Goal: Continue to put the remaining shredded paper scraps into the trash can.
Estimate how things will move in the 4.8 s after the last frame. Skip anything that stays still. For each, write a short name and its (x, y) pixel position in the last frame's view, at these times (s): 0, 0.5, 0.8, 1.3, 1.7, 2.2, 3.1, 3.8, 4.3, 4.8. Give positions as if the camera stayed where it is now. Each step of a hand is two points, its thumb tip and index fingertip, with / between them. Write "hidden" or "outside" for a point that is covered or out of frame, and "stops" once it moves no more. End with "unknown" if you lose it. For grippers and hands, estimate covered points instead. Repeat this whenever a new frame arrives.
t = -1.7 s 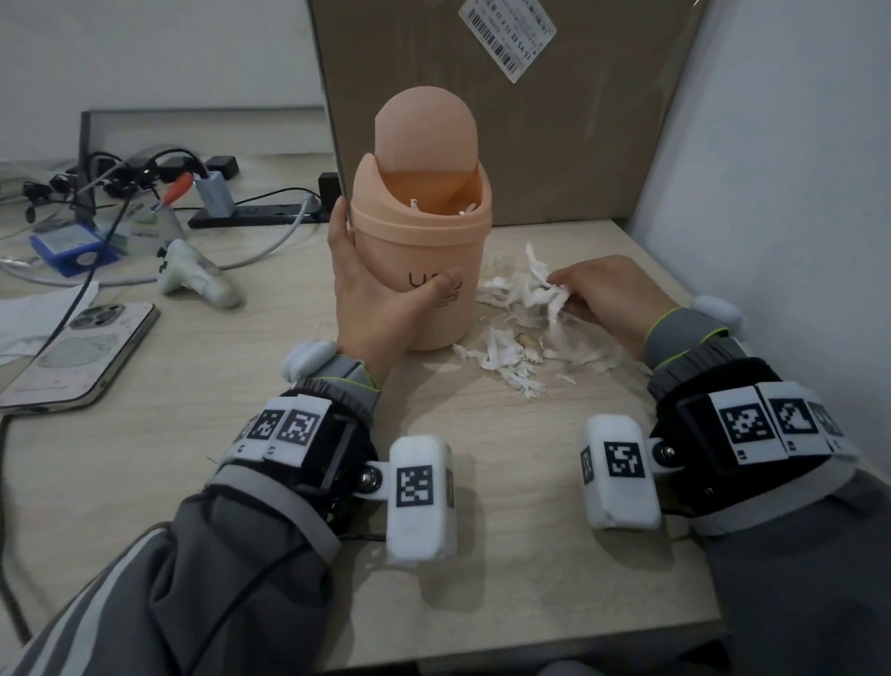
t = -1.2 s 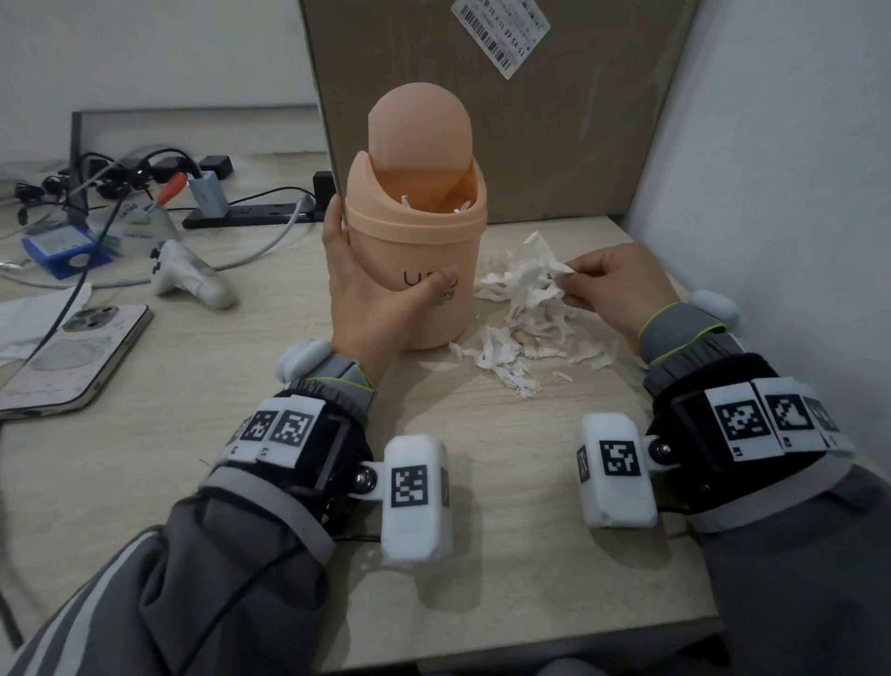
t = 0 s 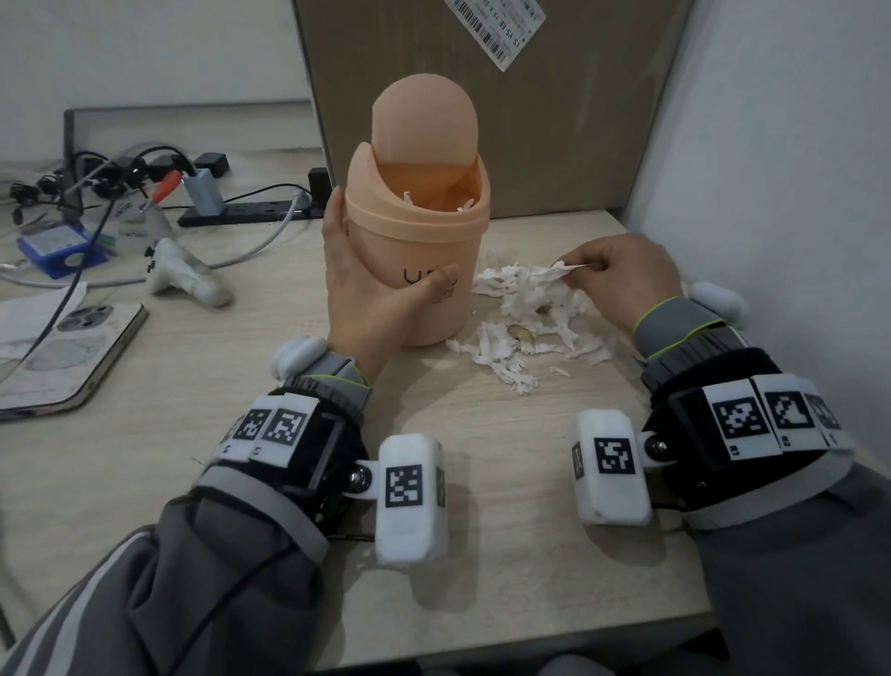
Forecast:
peach mini trash can with swing lid: (416, 233) (417, 232) (418, 232) (422, 231) (448, 227) (477, 221) (467, 215) (487, 222) (483, 220) (449, 221)
clump of white shredded paper: (536, 291) (546, 265) (538, 285) (540, 268) (545, 174) (505, 209) (484, 229) hidden hidden hidden
left hand: (453, 269)/(338, 194) (453, 268)/(339, 195) (453, 267)/(338, 194) (455, 270)/(345, 193) (477, 279)/(369, 178) (506, 292)/(404, 175) (499, 280)/(386, 177) (506, 297)/(414, 177) (505, 295)/(409, 177) (475, 277)/(365, 185)
right hand: (568, 269)/(558, 260) (574, 262)/(553, 263) (574, 250)/(565, 272) (559, 251)/(561, 245) (564, 183)/(575, 176) (508, 225)/(501, 226) (485, 240)/(486, 216) (512, 214)/(502, 277) (535, 195)/(504, 275) (621, 170)/(575, 215)

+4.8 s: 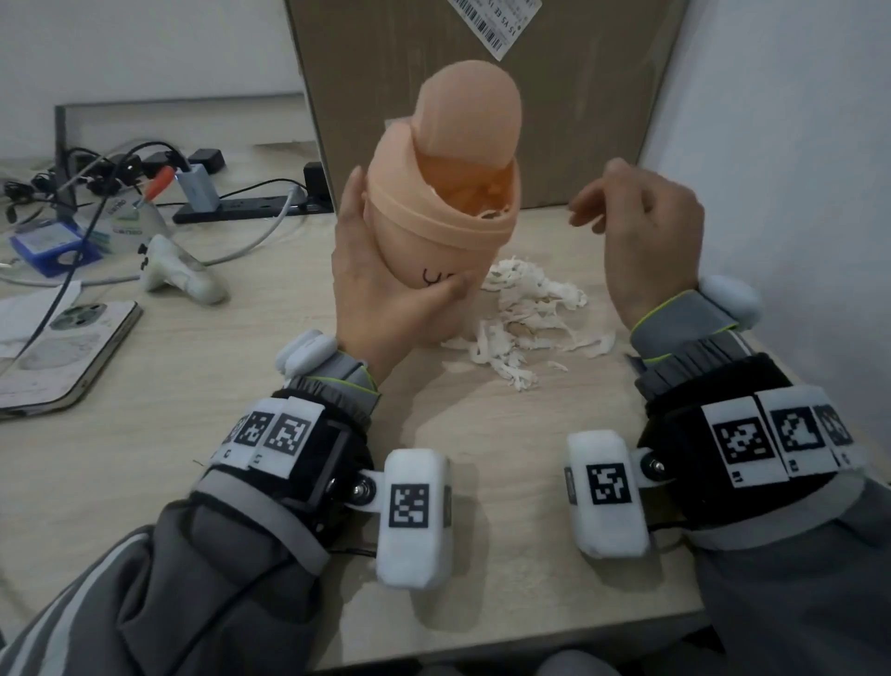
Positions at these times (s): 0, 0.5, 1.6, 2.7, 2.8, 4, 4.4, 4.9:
peach mini trash can with swing lid: (443, 213) (420, 220) (424, 221) (468, 209) (472, 209) (470, 212) (394, 220) (381, 220)
clump of white and brown paper scraps: (550, 298) (530, 310) (533, 295) (535, 190) (519, 204) hidden hidden hidden
bunch of white paper strips: (498, 350) (498, 350) (498, 350) (498, 350) (498, 350) (498, 350) (492, 352) (491, 294)
left hand: (470, 271)/(358, 178) (454, 262)/(336, 186) (460, 263)/(344, 189) (488, 282)/(388, 168) (490, 286)/(392, 170) (491, 288)/(390, 171) (432, 250)/(307, 190) (424, 246)/(297, 192)
right hand: (618, 158)/(571, 206) (504, 341)/(522, 298) (519, 291)/(531, 275) (544, 189)/(542, 169) (530, 202)/(526, 177) (566, 176)/(498, 246) (502, 234)/(484, 308) (526, 258)/(514, 288)

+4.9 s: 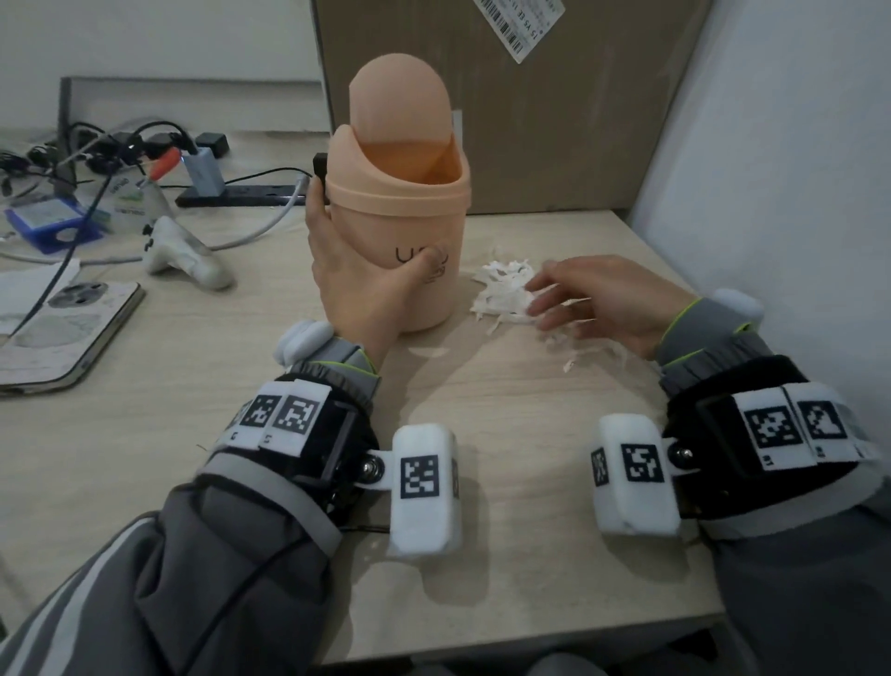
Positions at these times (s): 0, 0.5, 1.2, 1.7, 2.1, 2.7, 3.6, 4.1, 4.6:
peach mini trash can with swing lid: (400, 213) (396, 213) (396, 213) (395, 213) (398, 213) (404, 213) (494, 211) (441, 211) (425, 211)
bunch of white paper strips: (504, 294) (509, 296) (509, 296) (502, 293) (504, 293) (506, 298) (524, 302) (524, 302) (504, 296)
left hand: (442, 242)/(315, 180) (438, 241)/(311, 181) (438, 242)/(314, 182) (439, 241)/(313, 181) (440, 242)/(316, 181) (446, 246)/(323, 179) (510, 288)/(420, 157) (471, 260)/(353, 167) (461, 256)/(340, 170)
right hand: (541, 260)/(528, 289) (559, 279)/(549, 316) (579, 254)/(557, 283) (540, 284)/(533, 298) (515, 321)/(534, 270) (544, 275)/(544, 271) (514, 216)/(505, 243) (525, 235)/(538, 217) (514, 307)/(505, 302)

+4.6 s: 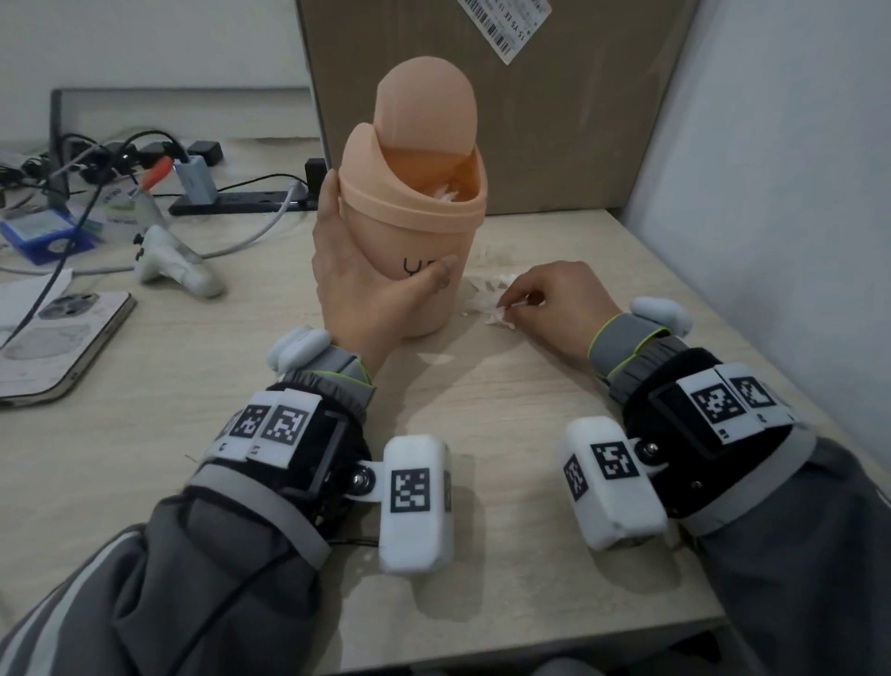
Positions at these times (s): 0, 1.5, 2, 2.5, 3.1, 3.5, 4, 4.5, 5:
peach mini trash can with swing lid: (414, 215) (431, 209) (465, 209) (476, 207) (457, 207) (481, 211) (483, 211) (444, 210) (382, 215)
bunch of white paper strips: (494, 298) (558, 213) (546, 169) (515, 224) (524, 211) hidden hidden hidden hidden
small white paper scraps: hidden hidden hidden (554, 364) (554, 364) (554, 364) (554, 364) (554, 364) (529, 363)
left hand: (450, 259)/(327, 176) (463, 263)/(350, 172) (490, 274)/(384, 162) (496, 280)/(395, 165) (487, 270)/(375, 164) (501, 284)/(403, 165) (501, 286)/(403, 164) (472, 271)/(357, 174) (424, 245)/(298, 187)
right hand: (506, 310)/(498, 304) (558, 216)/(562, 197) (542, 184)/(556, 169) (548, 168)/(510, 199) (553, 212)/(546, 196) (512, 206)/(506, 264) (540, 179)/(490, 249) (650, 154)/(573, 222) (528, 288)/(519, 354)

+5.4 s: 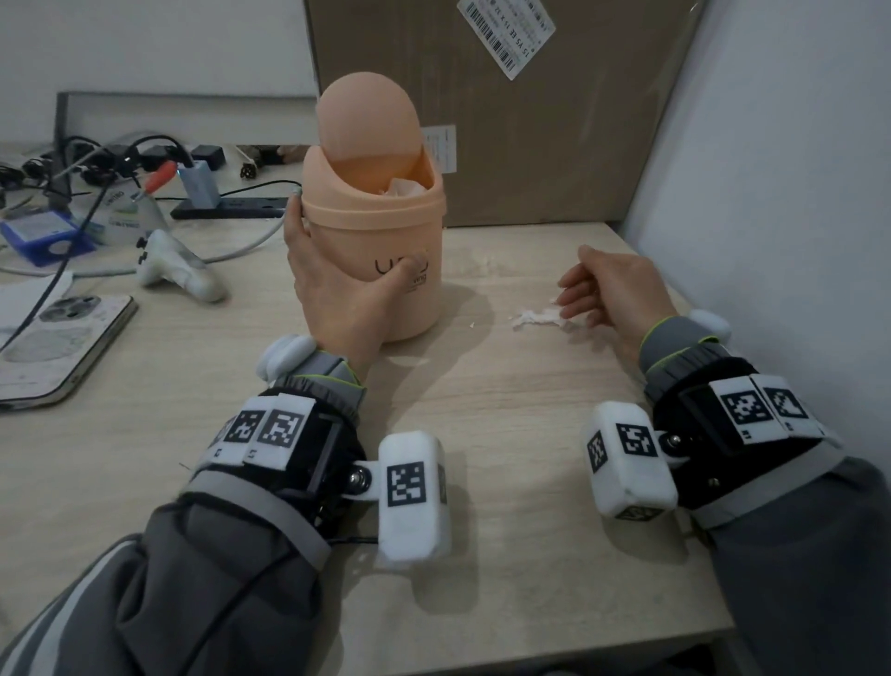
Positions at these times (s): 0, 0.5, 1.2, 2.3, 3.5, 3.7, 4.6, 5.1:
peach mini trash can with swing lid: (374, 223) (376, 222) (378, 224) (426, 225) (479, 226) (446, 228) (445, 229) (472, 225)
small white paper scraps: (540, 318) (522, 326) (539, 326) (537, 245) hidden hidden hidden hidden
left hand: (418, 253)/(295, 196) (419, 254)/(296, 194) (421, 254)/(296, 196) (454, 277)/(345, 185) (493, 297)/(395, 178) (472, 283)/(364, 187) (472, 281)/(365, 185) (492, 292)/(387, 178)
right hand: (582, 249)/(563, 281) (526, 282)/(508, 298) (538, 267)/(534, 289) (550, 232)/(550, 219) (565, 188)/(554, 200) (531, 256)/(543, 255) (533, 233)/(531, 228) (553, 184)/(537, 191)

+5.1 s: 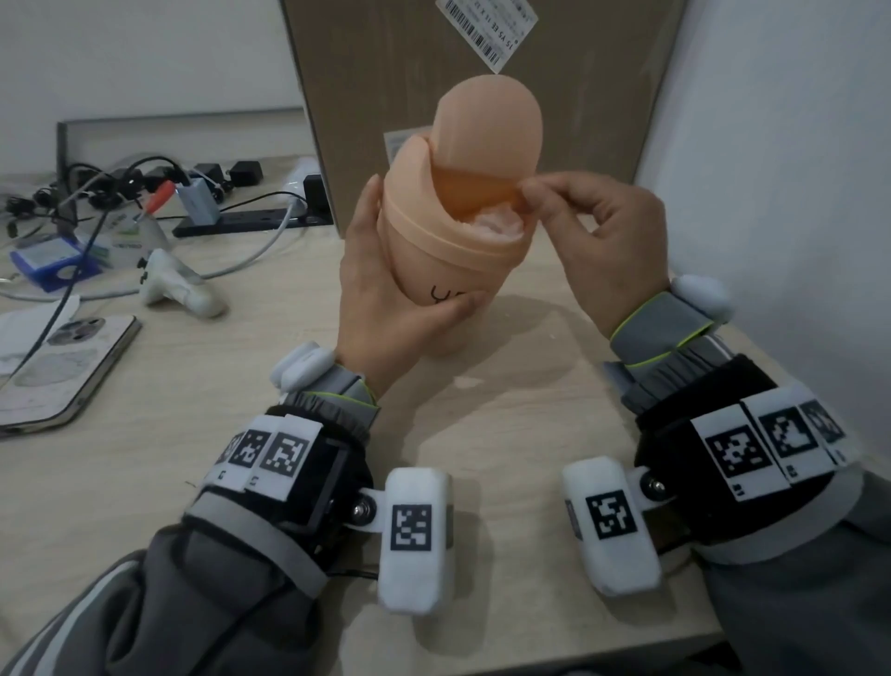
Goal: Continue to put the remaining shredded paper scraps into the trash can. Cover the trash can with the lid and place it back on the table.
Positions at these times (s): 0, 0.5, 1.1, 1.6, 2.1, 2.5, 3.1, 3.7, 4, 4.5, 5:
peach mini trash can with swing lid: (458, 224) (432, 231) (432, 229) (431, 230) (433, 229) (436, 229) (459, 226) (469, 217) stops
left hand: (481, 291)/(371, 183) (463, 284)/(351, 193) (464, 283)/(351, 193) (461, 281)/(350, 194) (462, 282)/(351, 196) (466, 283)/(354, 191) (481, 296)/(376, 188) (493, 296)/(396, 179) (490, 297)/(386, 185) (492, 306)/(405, 182) (494, 303)/(396, 183)
right hand: (533, 178)/(519, 186) (549, 335)/(557, 330) (547, 299)/(550, 297) (519, 306)/(508, 300) (518, 306)/(514, 308) (539, 203)/(533, 205) (505, 184)/(464, 218) (483, 213)/(500, 287) (508, 188)/(509, 257) (469, 223)/(496, 301) (498, 201)/(489, 269)

